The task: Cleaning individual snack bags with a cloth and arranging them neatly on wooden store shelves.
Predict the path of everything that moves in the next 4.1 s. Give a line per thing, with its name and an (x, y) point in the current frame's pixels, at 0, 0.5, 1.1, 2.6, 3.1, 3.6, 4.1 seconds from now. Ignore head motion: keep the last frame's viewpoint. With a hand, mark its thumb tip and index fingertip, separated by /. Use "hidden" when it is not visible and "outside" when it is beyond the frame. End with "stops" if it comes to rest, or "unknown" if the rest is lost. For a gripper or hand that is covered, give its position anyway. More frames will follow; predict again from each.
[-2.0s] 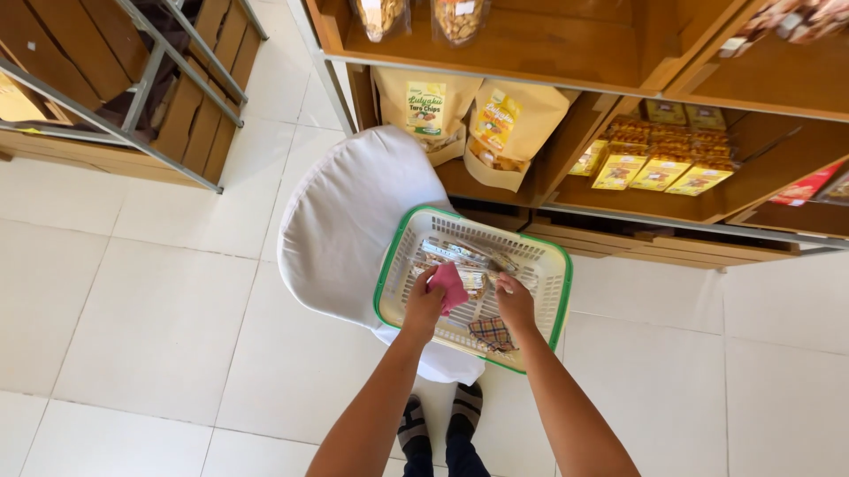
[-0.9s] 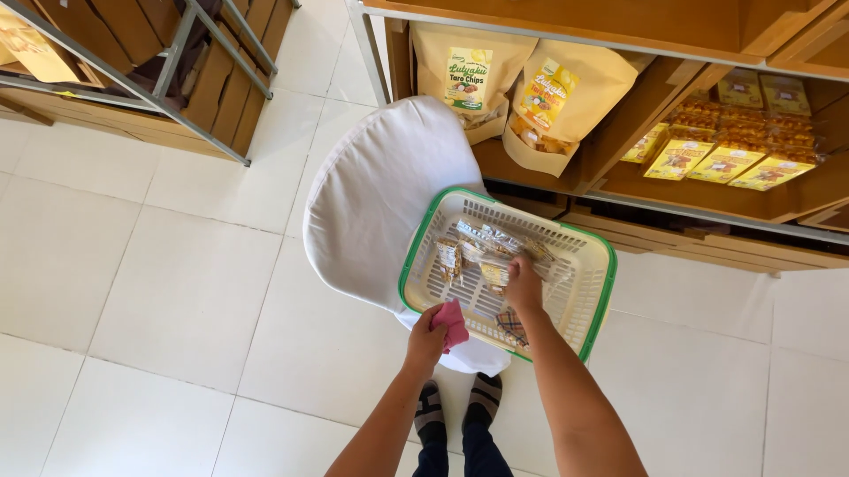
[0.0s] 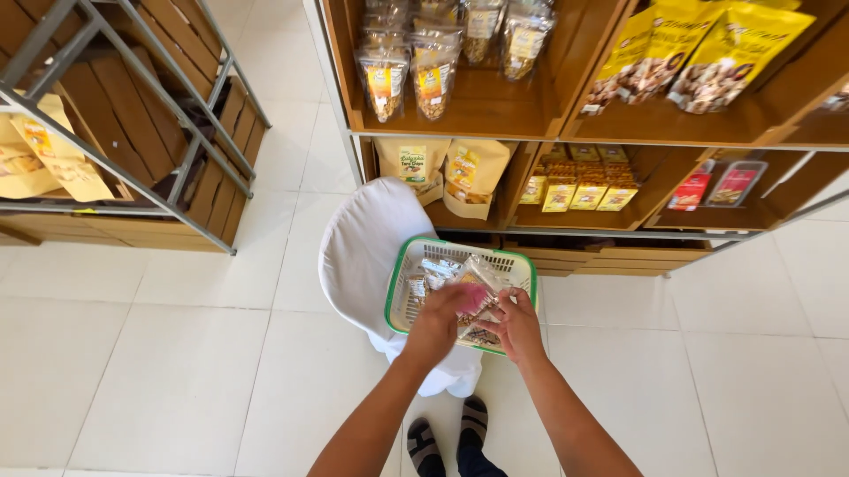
pink cloth: (471, 298) (523, 321) (552, 312) (472, 279) (493, 158) (497, 107) (502, 90)
clear snack bag: (484, 281) (513, 278) (568, 289) (508, 308) (530, 170) (521, 73) (520, 56)
left hand: (455, 316)/(482, 299) (503, 340)/(528, 321) (529, 333)/(557, 305) (484, 275)/(483, 268) (503, 158)/(500, 152) (493, 85)/(491, 77) (496, 66)/(496, 61)
right hand: (502, 294)/(505, 295) (542, 300)/(542, 299) (604, 288)/(603, 289) (555, 268)/(549, 268) (552, 173)/(541, 172) (537, 83)/(529, 86) (524, 71)/(543, 56)

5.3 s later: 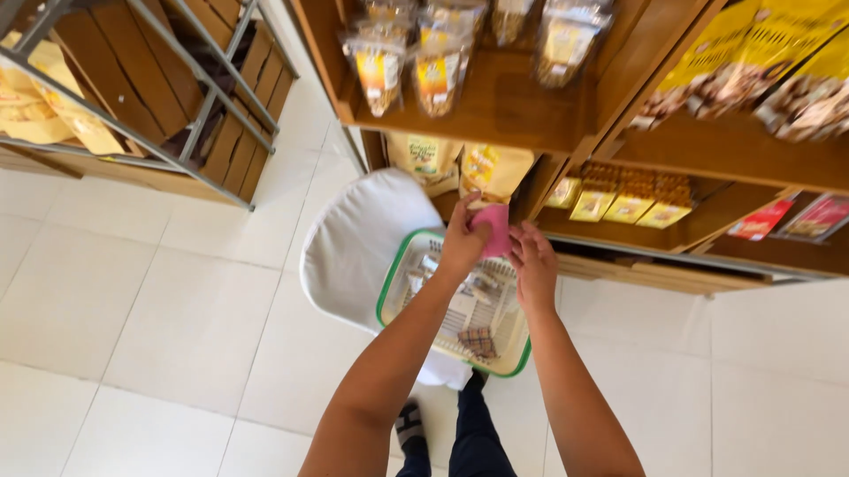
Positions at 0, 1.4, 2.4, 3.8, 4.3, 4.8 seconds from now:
pink cloth: (492, 229) (422, 359) (433, 403) outside (482, 446) (478, 426)
clear snack bag: hidden (480, 315) (461, 405) (556, 381) (529, 429) (470, 470)
left hand: (485, 224)/(475, 194) (420, 360)/(425, 353) (413, 424)/(430, 394) outside (460, 456)/(469, 421) (445, 425)/(465, 402)
right hand: (527, 237)/(525, 225) (492, 314)/(493, 313) (489, 399)/(482, 397) (621, 389)/(600, 375) (601, 404)/(588, 405) (529, 415)/(522, 419)

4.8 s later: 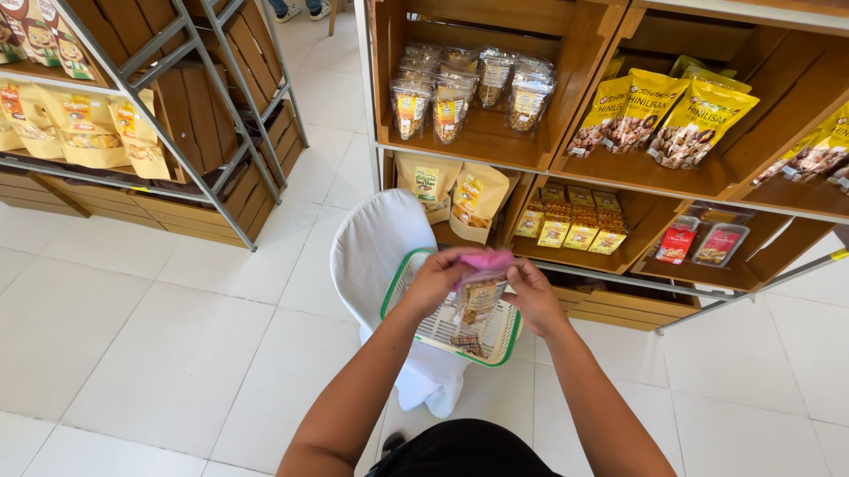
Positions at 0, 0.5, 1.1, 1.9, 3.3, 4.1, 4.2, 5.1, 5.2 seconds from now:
pink cloth: (484, 261) (452, 266) (453, 269) (498, 172) (495, 148) (462, 264) (460, 273) (449, 305) (443, 303)
clear snack bag: (479, 298) (474, 290) (495, 237) (517, 154) (531, 114) stops
left hand: (465, 262)/(477, 248) (446, 273)/(459, 255) (450, 266)/(451, 249) (495, 172)/(501, 153) (491, 155)/(496, 132) (451, 256)/(444, 239) (449, 266)/(442, 249) (445, 314)/(447, 296) (441, 310)/(440, 294)
right hand: (512, 268)/(508, 273) (510, 259)/(502, 262) (524, 240)/(523, 235) (531, 139)/(529, 137) (507, 156)/(517, 144) (468, 266)/(465, 266) (465, 278)/(463, 277) (465, 319)/(460, 320) (474, 317)/(471, 316)

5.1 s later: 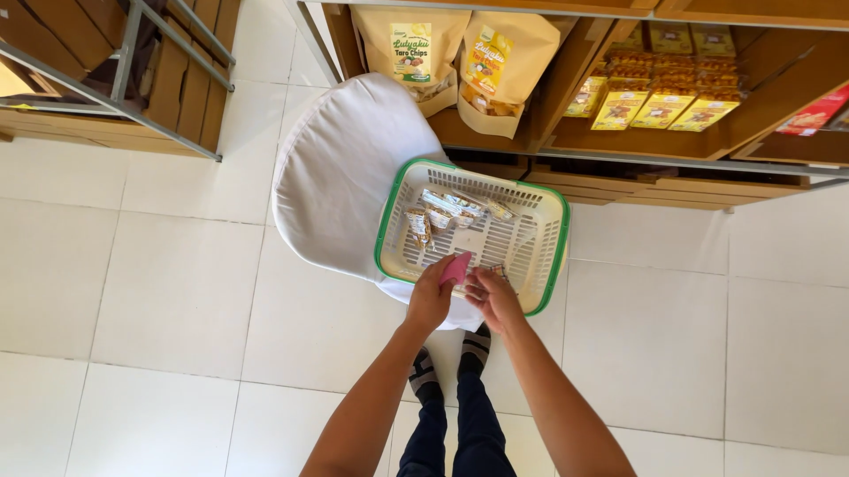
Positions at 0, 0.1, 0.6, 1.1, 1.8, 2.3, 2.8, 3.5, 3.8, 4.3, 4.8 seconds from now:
pink cloth: (456, 269) (447, 266) (427, 294) (443, 272) (482, 307) (562, 357) (608, 390) (640, 396) outside (558, 378) (523, 321)
clear snack bag: (496, 209) (496, 209) (498, 210) (494, 265) (502, 341) (610, 275) (616, 289) (707, 331) (669, 341) (606, 358) (615, 268)
left hand: (452, 282)/(453, 256) (445, 276)/(443, 253) (423, 291)/(419, 283) (445, 284)/(440, 267) (464, 344)/(473, 300) (519, 398)/(569, 370) (553, 428)/(597, 399) (636, 433)/(650, 368) outside (516, 406)/(568, 371) (501, 306)/(512, 261)
right hand: (480, 272)/(473, 271) (492, 263)/(488, 259) (510, 216)/(509, 211) (530, 259)/(526, 259) (532, 286)/(526, 285) (651, 256)/(631, 252) (663, 258)/(639, 247) (768, 279)/(653, 255) (708, 297)/(586, 301) (669, 291)/(561, 294) (615, 273)/(659, 206)

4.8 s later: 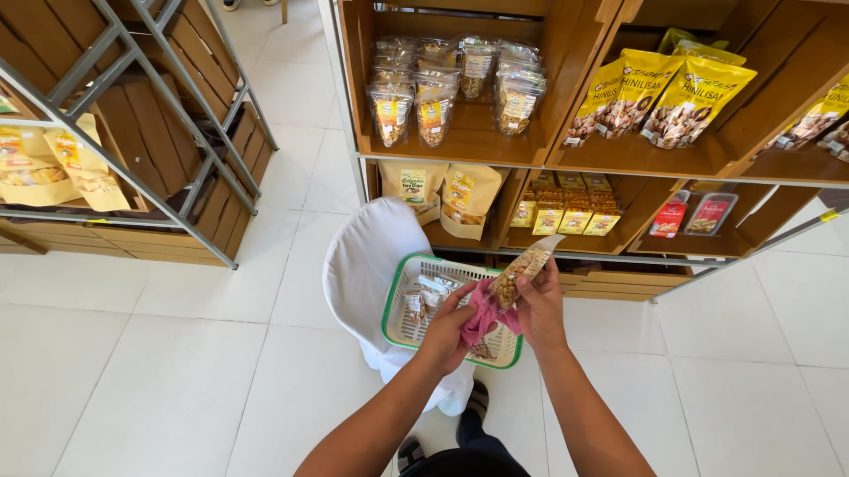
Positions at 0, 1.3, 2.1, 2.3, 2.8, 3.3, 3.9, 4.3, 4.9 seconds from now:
pink cloth: (486, 314) (490, 138) (491, 139) (491, 142) (489, 145) (488, 218) (442, 309) (427, 331) (407, 321)
clear snack bag: (521, 273) (507, 126) (515, 117) (509, 117) (518, 120) stops
left hand: (473, 304)/(476, 284) (495, 145)/(487, 120) (494, 144)/(488, 123) (493, 147)/(491, 127) (496, 147)/(490, 130) (487, 232)/(484, 193) (447, 319)/(444, 306) (430, 330)/(420, 318) (411, 323)/(406, 317)
right hand: (523, 277)/(540, 248) (520, 122)/(524, 121) (520, 153)/(524, 134) (510, 151)/(513, 134) (510, 156)/(510, 140) (492, 224)/(487, 221) (452, 312)/(448, 306) (434, 331)/(428, 331) (459, 305)/(469, 300)

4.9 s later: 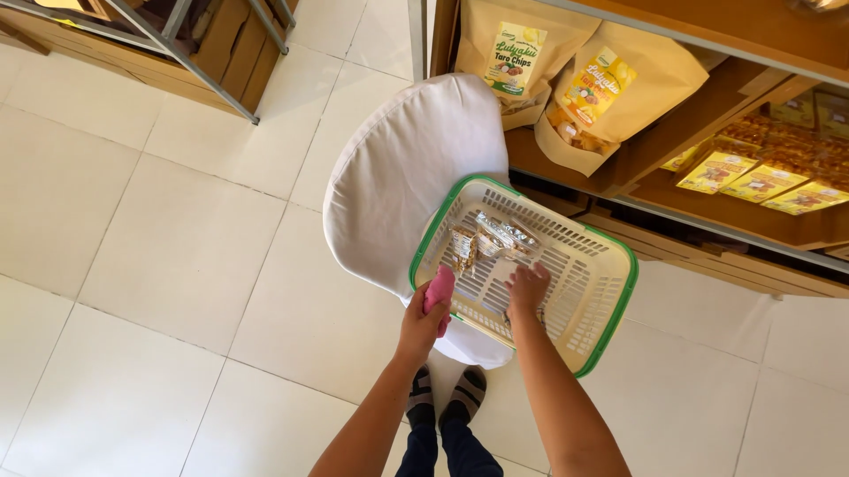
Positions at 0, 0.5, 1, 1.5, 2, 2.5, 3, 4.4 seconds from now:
pink cloth: (439, 291) (455, 298) (469, 300) (478, 283) (551, 380) outside outside (571, 326)
clear snack bag: (504, 237) (507, 248) (523, 277) (517, 301) (550, 382) outside outside (763, 342)
left hand: (444, 300)/(439, 282) (459, 305)/(456, 287) (473, 307)/(470, 289) (478, 305)/(472, 269) (512, 395)/(556, 381) outside outside (564, 324)/(569, 283)
right hand: (517, 268)/(533, 263) (518, 267)/(524, 266) (545, 284)/(549, 284) (558, 295)/(556, 293) (614, 353)/(608, 350) (659, 438)/(646, 416) outside/(712, 466) (817, 355)/(811, 339)

